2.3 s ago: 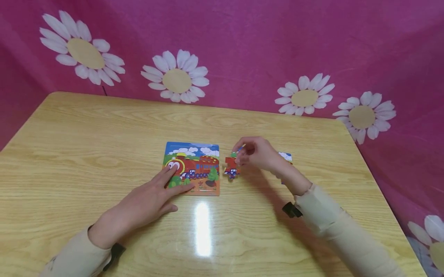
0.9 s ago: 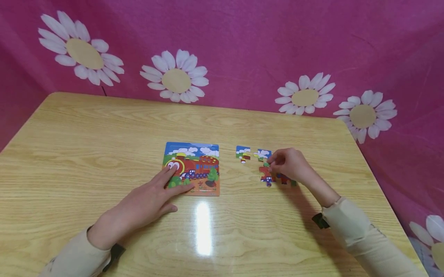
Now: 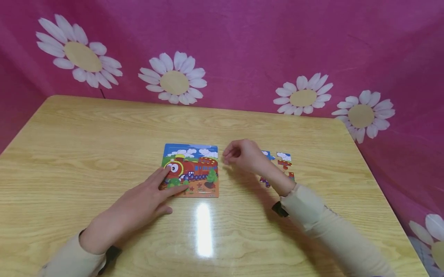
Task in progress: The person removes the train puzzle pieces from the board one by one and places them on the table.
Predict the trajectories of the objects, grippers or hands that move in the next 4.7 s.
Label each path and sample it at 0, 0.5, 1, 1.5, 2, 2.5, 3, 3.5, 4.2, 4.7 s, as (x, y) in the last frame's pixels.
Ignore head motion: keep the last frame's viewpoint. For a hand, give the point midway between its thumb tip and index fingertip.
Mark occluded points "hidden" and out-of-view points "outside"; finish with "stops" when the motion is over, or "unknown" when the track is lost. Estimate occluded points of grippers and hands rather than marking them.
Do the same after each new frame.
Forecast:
train face puzzle piece: (174, 168) (174, 168) (172, 169) (172, 169) (191, 165) (218, 166) (239, 171) (242, 174) stops
right hand: (228, 158) (186, 159) (180, 163) (181, 162) (198, 159) (225, 159) (246, 165) (248, 168) (237, 169) (216, 175)

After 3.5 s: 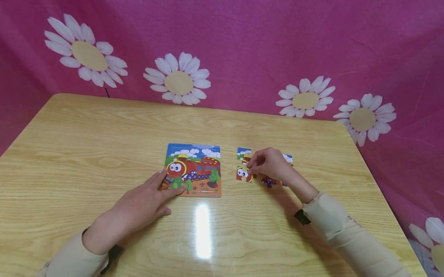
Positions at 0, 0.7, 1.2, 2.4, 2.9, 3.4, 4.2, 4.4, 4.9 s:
corner puzzle piece with tree and rock: (211, 184) (211, 184) (211, 184) (210, 184) (260, 190) (292, 203) stops
right hand: (250, 168) (240, 169) (218, 175) (219, 176) (267, 183) (295, 197) (294, 194) (291, 192) (248, 180)

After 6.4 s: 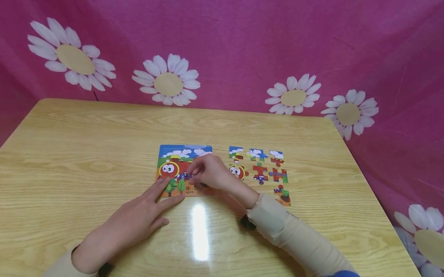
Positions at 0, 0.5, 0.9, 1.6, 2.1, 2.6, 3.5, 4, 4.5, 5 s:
edge puzzle piece with small tree and wheels: (185, 184) (186, 183) (200, 182) (244, 186) (259, 192) stops
left hand: (182, 204) (182, 204) (182, 204) (183, 203) (182, 203) (183, 203) (175, 204) (171, 206) stops
right hand: (192, 176) (192, 177) (207, 175) (250, 179) (265, 184) (264, 187) (203, 174) (180, 173) (176, 173) (176, 175)

